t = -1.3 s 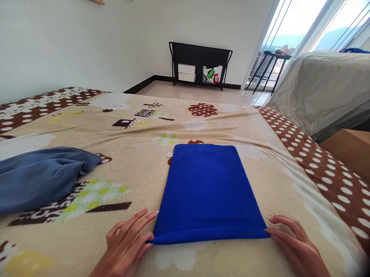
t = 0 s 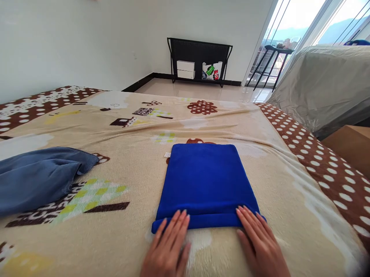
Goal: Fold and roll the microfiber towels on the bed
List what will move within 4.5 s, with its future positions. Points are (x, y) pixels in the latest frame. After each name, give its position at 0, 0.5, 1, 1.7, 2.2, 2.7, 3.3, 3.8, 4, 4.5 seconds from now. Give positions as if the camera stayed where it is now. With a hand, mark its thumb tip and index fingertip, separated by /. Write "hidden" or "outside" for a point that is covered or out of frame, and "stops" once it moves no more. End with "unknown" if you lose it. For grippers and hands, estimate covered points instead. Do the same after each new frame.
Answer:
royal blue microfiber towel: (206, 185) (206, 184) (206, 183) (207, 185) (206, 185) (207, 185) (206, 189) (205, 195) (206, 194) (205, 192)
left hand: (186, 242)/(192, 219) (191, 227)/(192, 206) (203, 222)/(207, 201) (157, 226)/(159, 220) (157, 221)/(160, 220) (153, 232)/(168, 219) (135, 241)/(155, 230) (151, 234)/(162, 222) (189, 242)/(201, 229) (190, 238)/(206, 218)
right hand: (239, 234)/(236, 213) (233, 226)/(234, 203) (219, 221)/(217, 199) (262, 222)/(262, 215) (259, 215)/(261, 214) (263, 230)/(255, 216) (272, 231)/(262, 222) (262, 224)/(259, 219) (234, 236)/(221, 227) (224, 235)/(211, 215)

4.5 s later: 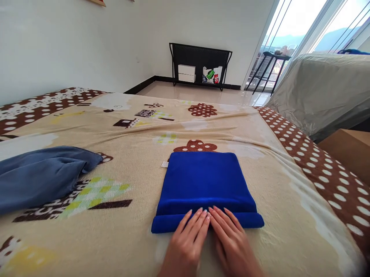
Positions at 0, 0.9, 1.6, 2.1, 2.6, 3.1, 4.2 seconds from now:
left hand: (191, 233)/(207, 215) (160, 216)/(167, 198) (147, 229)/(160, 219) (182, 225)/(192, 214) (177, 227)/(185, 212) (185, 224)/(192, 207) (162, 216)/(170, 199)
right hand: (223, 231)/(211, 212) (251, 217)/(245, 199) (260, 222)/(254, 214) (233, 226)/(225, 214) (223, 231)/(224, 209) (220, 226)/(225, 203) (246, 216)/(244, 197)

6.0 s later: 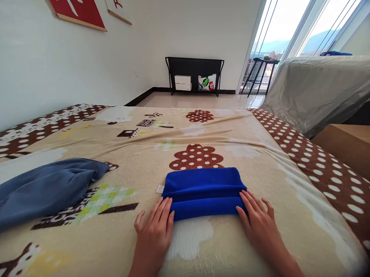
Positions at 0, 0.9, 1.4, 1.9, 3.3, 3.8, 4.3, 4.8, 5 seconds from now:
left hand: (172, 216)/(177, 201) (197, 206)/(197, 192) (207, 205)/(207, 190) (163, 213)/(171, 200) (178, 211)/(183, 197) (181, 201)/(177, 188) (186, 198)/(181, 183) (158, 222)/(170, 207) (159, 214)/(170, 202)
right hand: (239, 209)/(238, 194) (219, 202)/(218, 189) (214, 200)/(209, 188) (250, 209)/(243, 198) (231, 205)/(228, 193) (234, 198)/(234, 185) (229, 195)/(227, 181) (251, 215)/(242, 201) (249, 206)/(241, 198)

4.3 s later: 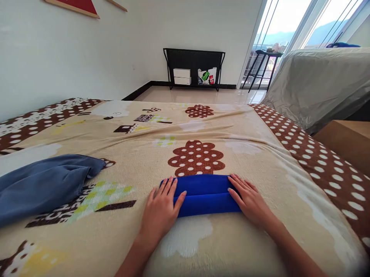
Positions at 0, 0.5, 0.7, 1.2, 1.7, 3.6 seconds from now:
royal blue microfiber towel: (202, 195) (202, 197) (202, 194) (202, 201) (200, 195) (313, 162)
left hand: (184, 195)/(179, 180) (156, 219)/(167, 205) (156, 212)/(168, 200) (191, 206)/(200, 192) (175, 205)/(179, 189) (229, 258)/(222, 208)
right hand: (229, 192)/(226, 178) (251, 212)/(241, 198) (248, 203)/(240, 195) (217, 212)/(204, 195) (234, 201)/(227, 185) (327, 133)/(322, 117)

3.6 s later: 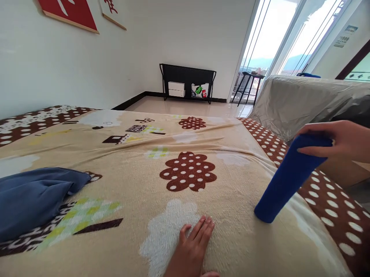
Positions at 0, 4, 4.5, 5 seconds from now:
royal blue microfiber towel: (291, 175) (257, 151) stops
gray-blue microfiber towel: (35, 199) (172, 158) (173, 206) (176, 210)
right hand: (299, 150)/(295, 136) (287, 170)/(286, 164) (295, 225)/(287, 218) (259, 167)/(256, 165)

